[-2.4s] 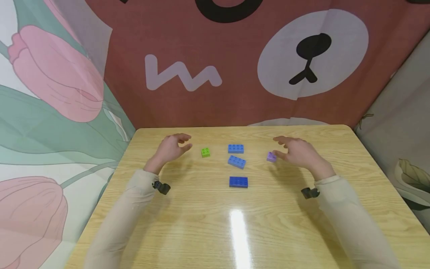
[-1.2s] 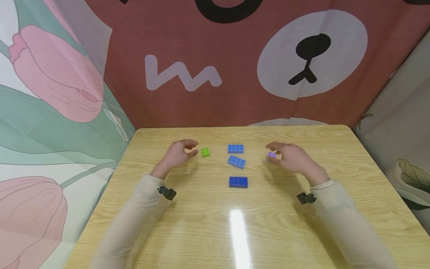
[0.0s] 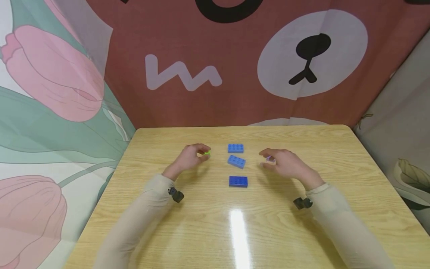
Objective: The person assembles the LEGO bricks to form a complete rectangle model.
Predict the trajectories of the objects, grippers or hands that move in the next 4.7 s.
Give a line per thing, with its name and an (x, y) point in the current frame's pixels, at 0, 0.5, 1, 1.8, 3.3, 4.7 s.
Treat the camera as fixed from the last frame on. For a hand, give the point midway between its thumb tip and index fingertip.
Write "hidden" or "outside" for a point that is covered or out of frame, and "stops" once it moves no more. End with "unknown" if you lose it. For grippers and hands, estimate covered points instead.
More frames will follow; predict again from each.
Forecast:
left hand: (211, 153) (215, 153) (219, 155) (224, 156) (233, 158) (228, 162)
right hand: (263, 159) (259, 164) (255, 168) (250, 174) (245, 182) (251, 177)

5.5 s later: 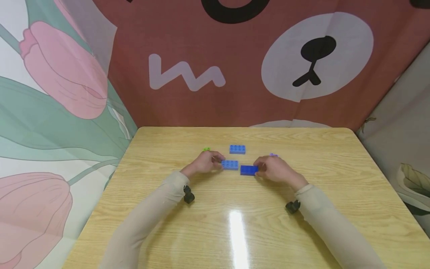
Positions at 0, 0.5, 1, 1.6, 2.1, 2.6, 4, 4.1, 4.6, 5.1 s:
right hand: (257, 171) (256, 168) (255, 167) (255, 167) (255, 167) (255, 167) (250, 152) (250, 151) (247, 148) (246, 148)

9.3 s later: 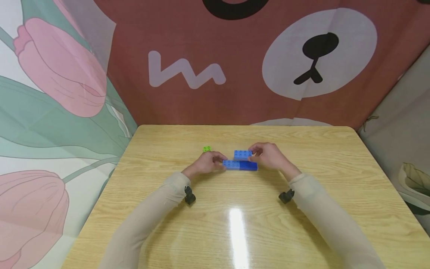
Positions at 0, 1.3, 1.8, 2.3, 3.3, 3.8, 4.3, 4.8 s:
left hand: (228, 165) (228, 165) (228, 165) (228, 165) (229, 160) (233, 158) (236, 159) (237, 160)

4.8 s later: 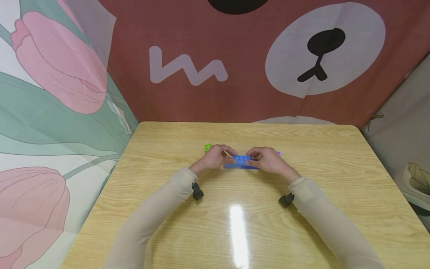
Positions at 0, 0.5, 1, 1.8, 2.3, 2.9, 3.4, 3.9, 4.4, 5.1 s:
right hand: (247, 160) (247, 160) (247, 160) (247, 161) (247, 161) (247, 161) (247, 161) (248, 160) (251, 158) (257, 156)

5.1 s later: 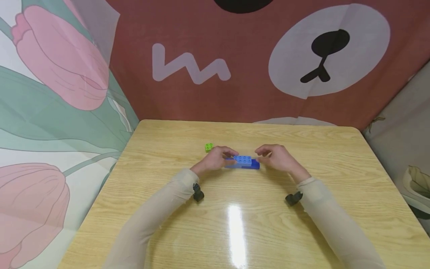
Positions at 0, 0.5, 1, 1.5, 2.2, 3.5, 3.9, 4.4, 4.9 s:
small purple LEGO brick: (279, 155) (279, 155) (279, 155) (279, 155) (279, 155) (277, 155) (277, 155) (274, 155) (270, 157)
right hand: (258, 156) (264, 154) (269, 152) (275, 151) (280, 152) (281, 155) (281, 155) (278, 155) (275, 157)

